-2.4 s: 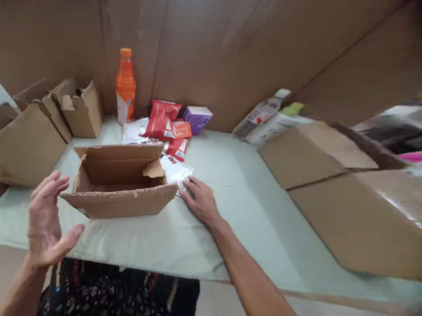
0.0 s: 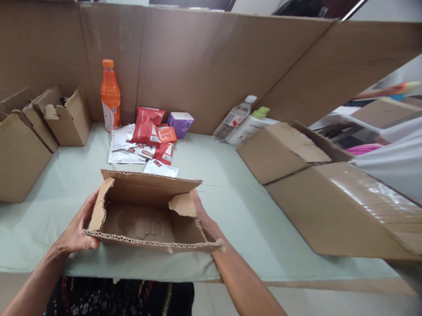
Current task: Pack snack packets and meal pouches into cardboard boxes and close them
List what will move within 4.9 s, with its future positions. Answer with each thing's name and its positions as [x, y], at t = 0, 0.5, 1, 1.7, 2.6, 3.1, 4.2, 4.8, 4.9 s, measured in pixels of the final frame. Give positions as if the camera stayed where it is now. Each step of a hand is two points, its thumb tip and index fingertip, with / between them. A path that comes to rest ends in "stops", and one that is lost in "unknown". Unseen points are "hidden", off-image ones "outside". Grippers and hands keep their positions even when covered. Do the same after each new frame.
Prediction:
small open-top cardboard box: [150, 215] [151, 214] [154, 216] [153, 218] [153, 219] [150, 220] [152, 222] stops
white Super Meal pouch: [161, 169] [161, 169] [161, 169] [159, 170] [143, 171] [151, 171] [135, 172] stops
left hand: [96, 245]/[103, 186] [98, 245]/[104, 185] [96, 246]/[104, 186] [94, 250]/[104, 191] [96, 250]/[105, 191] [95, 249]/[103, 188] [98, 255]/[103, 194] [101, 166]/[99, 158] [106, 160]/[103, 154]

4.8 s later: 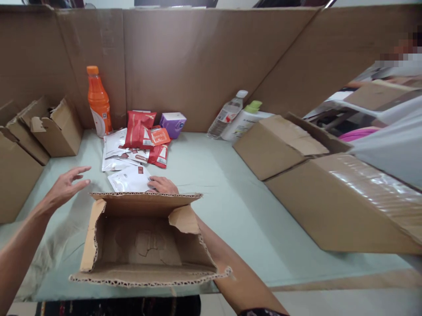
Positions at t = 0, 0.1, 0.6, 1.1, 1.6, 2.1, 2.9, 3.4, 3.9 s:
white Super Meal pouch: [130, 180] [130, 180] [132, 181] [131, 181] [131, 183] [131, 183] [136, 180] [155, 163] [120, 161]
white Super Meal pouch: [115, 142] [115, 142] [115, 142] [115, 142] [115, 142] [117, 141] [74, 193] [75, 206] [72, 213]
left hand: [93, 179]/[92, 169] [98, 172]/[96, 164] [115, 160]/[114, 151] [121, 164]/[121, 157] [117, 162]/[116, 155] [116, 156]/[114, 152] [55, 211]/[48, 215] [61, 228]/[61, 224] [65, 231]/[69, 225]
right hand: [149, 190]/[146, 189] [150, 189]/[146, 190] [153, 183]/[149, 187] [152, 184]/[149, 187] [152, 184]/[149, 187] [153, 184]/[149, 187] [155, 183]/[155, 188] [170, 153]/[173, 156] [128, 147]/[129, 151]

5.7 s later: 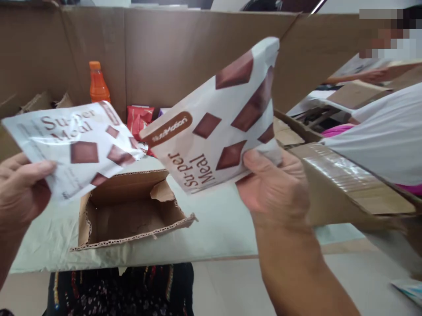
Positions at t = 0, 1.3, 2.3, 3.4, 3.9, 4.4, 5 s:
white Super Meal pouch: [218, 127] [133, 183] [134, 220] [125, 233] [136, 231] stops
white Super Meal pouch: [79, 147] [108, 161] [132, 212] [125, 225] [138, 223] stops
red snack bags: [139, 120] [139, 120] [139, 120] [139, 120] [139, 120] [135, 125] [149, 162]
right hand: [240, 150]/[240, 147] [161, 183]/[174, 146] [155, 208]/[158, 217] [143, 229]/[145, 231] [166, 136]/[165, 135] [140, 138]/[144, 139] [169, 174]/[168, 174]

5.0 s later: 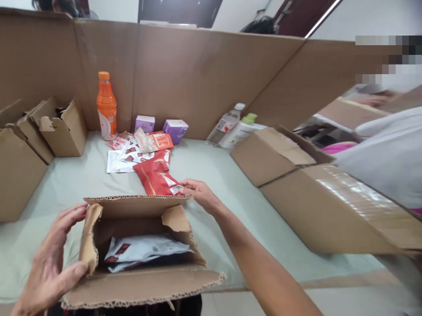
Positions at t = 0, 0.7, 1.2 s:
red snack bags: [157, 176] [168, 179] [406, 124]
left hand: [83, 253]/[82, 211] [107, 242]/[96, 189] [85, 240]/[81, 194]
right hand: [178, 190]/[176, 190] [169, 190]/[173, 184] [276, 185]/[296, 167]

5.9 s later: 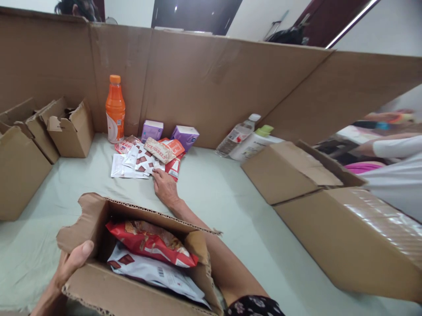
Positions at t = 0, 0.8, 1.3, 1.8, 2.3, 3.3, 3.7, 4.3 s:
small open-top cardboard box: hidden hidden [142, 259] [143, 260] [145, 259] [146, 270] [149, 266] [157, 277]
right hand: [156, 180]/[150, 175] [159, 179]/[155, 170] [158, 181]/[153, 180] [162, 182]/[157, 172] [164, 174]/[160, 164] [169, 223]/[166, 216] [225, 235]/[200, 220] [201, 240]/[189, 228]

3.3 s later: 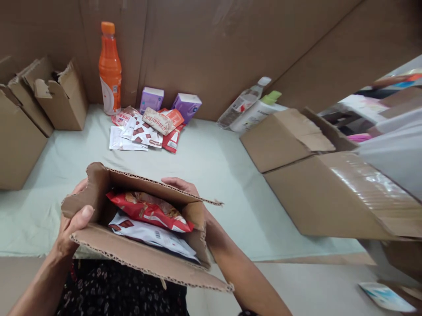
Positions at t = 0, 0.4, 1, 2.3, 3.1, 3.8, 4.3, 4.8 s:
small open-top cardboard box: [144, 224] [146, 222] [154, 224] [162, 220] [161, 218] [161, 217] [201, 201] [254, 165]
right hand: [164, 187]/[162, 183] [215, 192]/[194, 182] [194, 195]/[183, 187] [235, 227]/[196, 203] [232, 265]/[200, 209] [216, 284]/[202, 213] [223, 244]/[243, 210] [273, 187]/[298, 173]

